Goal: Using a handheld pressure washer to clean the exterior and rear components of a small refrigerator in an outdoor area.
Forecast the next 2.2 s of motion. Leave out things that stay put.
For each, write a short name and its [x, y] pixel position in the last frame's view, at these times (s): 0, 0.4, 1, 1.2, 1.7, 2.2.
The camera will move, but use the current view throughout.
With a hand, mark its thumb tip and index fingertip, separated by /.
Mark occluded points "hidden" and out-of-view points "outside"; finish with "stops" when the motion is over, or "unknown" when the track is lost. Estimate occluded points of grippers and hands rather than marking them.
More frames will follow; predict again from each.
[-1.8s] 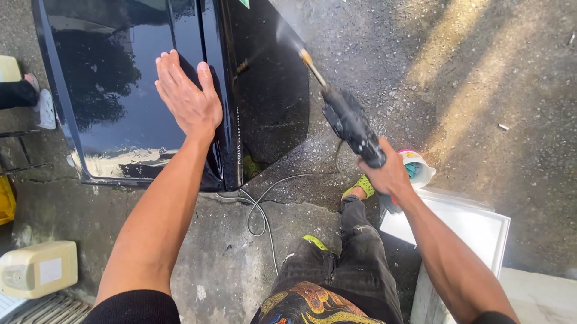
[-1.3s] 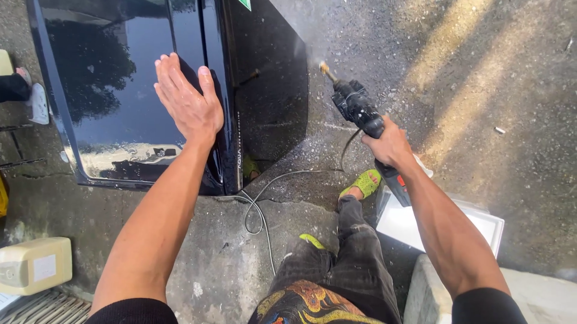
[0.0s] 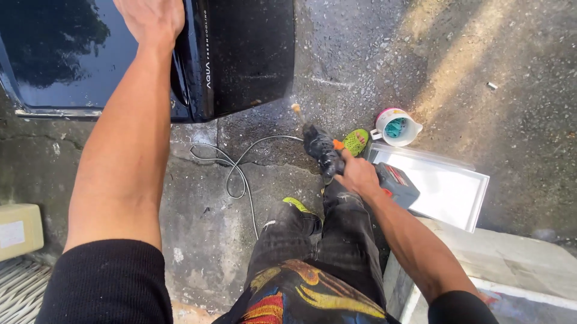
black cordless pressure washer: [326, 151] [319, 137] [369, 205] [312, 245] outside outside
thin gray water hose: [236, 166] [236, 166] [236, 166] [166, 250] [103, 318] outside
left hand: [147, 4]/[159, 2] outside [312, 206]/[314, 185] [278, 244]/[289, 232] outside/[181, 314] outside/[150, 310]
right hand: [336, 172]/[344, 159] [338, 163]/[342, 148] [369, 275]/[373, 261] [316, 310]/[322, 298] outside outside

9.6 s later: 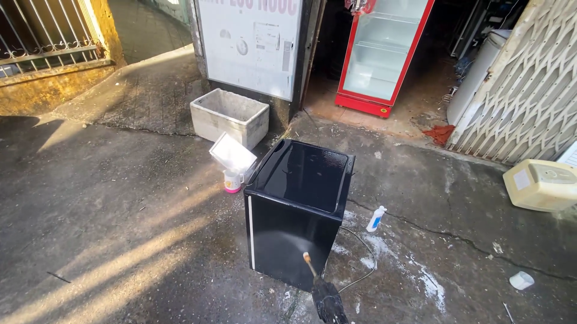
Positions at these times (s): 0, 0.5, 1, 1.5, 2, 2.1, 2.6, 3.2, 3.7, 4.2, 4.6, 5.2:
black cordless pressure washer: [324, 302] [336, 297] [328, 297] [318, 296] [296, 282] [293, 279] [286, 284] [275, 268] [309, 301] [327, 309] [335, 277] [320, 319]

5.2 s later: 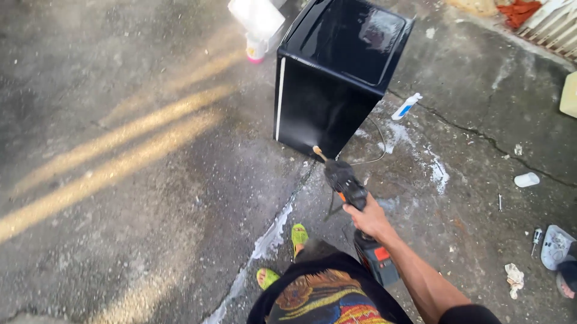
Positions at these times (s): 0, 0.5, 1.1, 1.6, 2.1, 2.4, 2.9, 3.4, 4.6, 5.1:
black cordless pressure washer: [345, 184] [407, 186] [465, 164] [463, 133] [476, 100] [459, 109] [418, 122] [426, 103] [446, 90] [472, 72]
right hand: [342, 208]/[355, 207] [407, 217]/[414, 231] [479, 193]/[484, 189] [488, 150]/[487, 143] [497, 112]/[489, 106] [477, 116]/[473, 114] [436, 127]/[434, 123] [437, 114]/[443, 115] [461, 100]/[475, 99] [494, 80]/[494, 83]

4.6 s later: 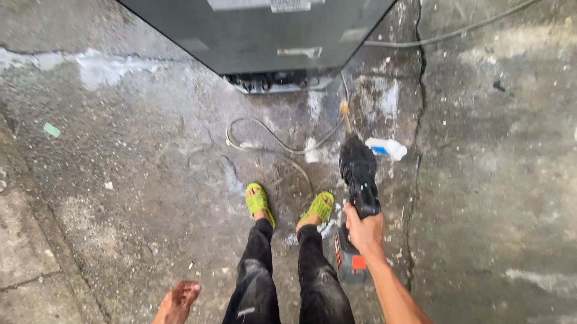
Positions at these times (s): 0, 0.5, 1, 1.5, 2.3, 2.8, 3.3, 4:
black cordless pressure washer: [359, 173] [380, 197] [287, 217] [271, 234] [360, 292] [439, 247] outside outside
thin gray water hose: [287, 148] [287, 148] [287, 148] [287, 148] [287, 148] [287, 148] [287, 148] [383, 98]
left hand: [197, 281]/[199, 289] [185, 276]/[186, 278] [178, 291]/[181, 292] [179, 277]/[183, 279] [175, 245]/[178, 244] [207, 278]/[202, 273] [427, 254]/[397, 214] outside
right hand: [347, 206]/[351, 227] [370, 245]/[373, 249] [292, 272]/[306, 252] [267, 291]/[281, 321] outside [418, 305]/[435, 292] outside outside

